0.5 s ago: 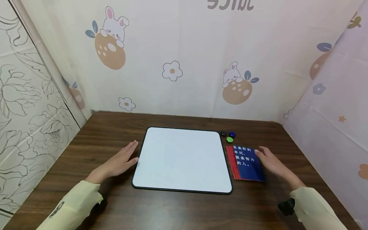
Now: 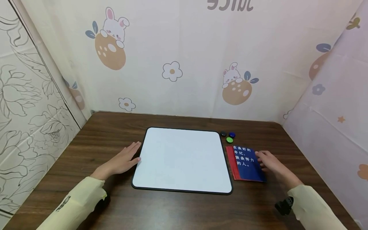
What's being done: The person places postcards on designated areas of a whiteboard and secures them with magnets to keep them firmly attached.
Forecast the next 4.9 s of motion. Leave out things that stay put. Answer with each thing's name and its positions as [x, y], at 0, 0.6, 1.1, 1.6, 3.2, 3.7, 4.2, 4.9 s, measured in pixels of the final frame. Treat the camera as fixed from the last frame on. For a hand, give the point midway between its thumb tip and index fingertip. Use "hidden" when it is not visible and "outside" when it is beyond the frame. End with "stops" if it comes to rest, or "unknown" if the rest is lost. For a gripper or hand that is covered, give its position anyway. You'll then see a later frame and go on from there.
blue postcard with white text: [249, 164] [249, 164] [249, 164] [249, 164] [251, 162] [249, 161] [245, 158] [234, 157]
right hand: [266, 153] [264, 161] [263, 162] [263, 163] [265, 160] [264, 158] [259, 156] [247, 155]

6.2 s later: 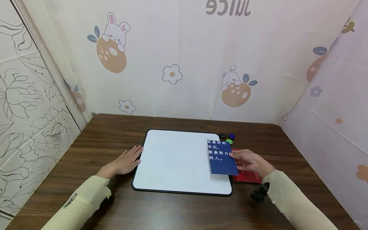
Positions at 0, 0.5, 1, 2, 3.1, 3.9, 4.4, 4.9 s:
blue postcard with white text: [222, 158] [217, 159] [217, 160] [215, 162] stops
right hand: [234, 155] [230, 156] [229, 157] [228, 158] stops

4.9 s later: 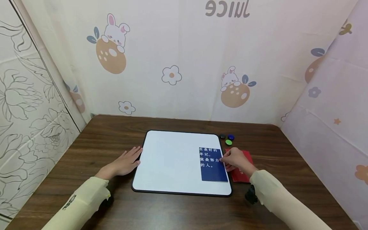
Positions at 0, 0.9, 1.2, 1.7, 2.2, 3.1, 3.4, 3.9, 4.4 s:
right hand: [228, 161] [236, 148] [238, 145] [239, 143] [239, 142] [238, 142] [237, 142] [234, 141] [234, 140]

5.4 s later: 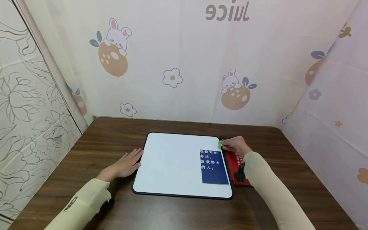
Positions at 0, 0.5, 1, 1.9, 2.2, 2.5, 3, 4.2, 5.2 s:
green round magnet: [221, 143] [219, 144] [217, 146] [211, 148] stops
right hand: [229, 142] [227, 143] [225, 144] [218, 147] stops

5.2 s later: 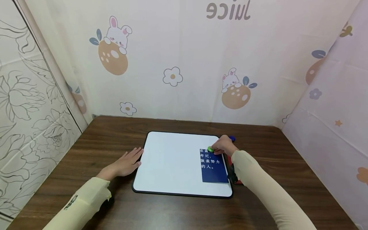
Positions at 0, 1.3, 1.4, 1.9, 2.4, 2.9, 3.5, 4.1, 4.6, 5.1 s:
red postcard with white text: [230, 163] [230, 163] [230, 163] [230, 163] [230, 163] [230, 163] [248, 171] [249, 170] stops
right hand: [218, 148] [229, 146] [231, 146] [241, 147] [250, 151] [256, 158] [258, 161] [258, 162] [258, 162] [259, 159]

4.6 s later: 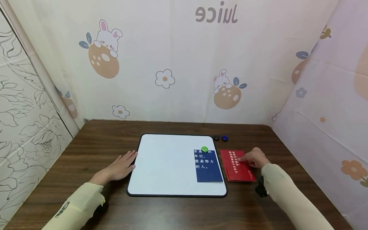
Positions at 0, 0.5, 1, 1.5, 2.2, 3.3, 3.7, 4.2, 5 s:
red postcard with white text: [238, 165] [238, 164] [238, 162] [236, 159] [227, 158] [212, 156] [207, 155] [201, 156] [193, 157]
right hand: [250, 160] [251, 157] [251, 154] [251, 152] [241, 149] [226, 146] [221, 146] [214, 147] [206, 148]

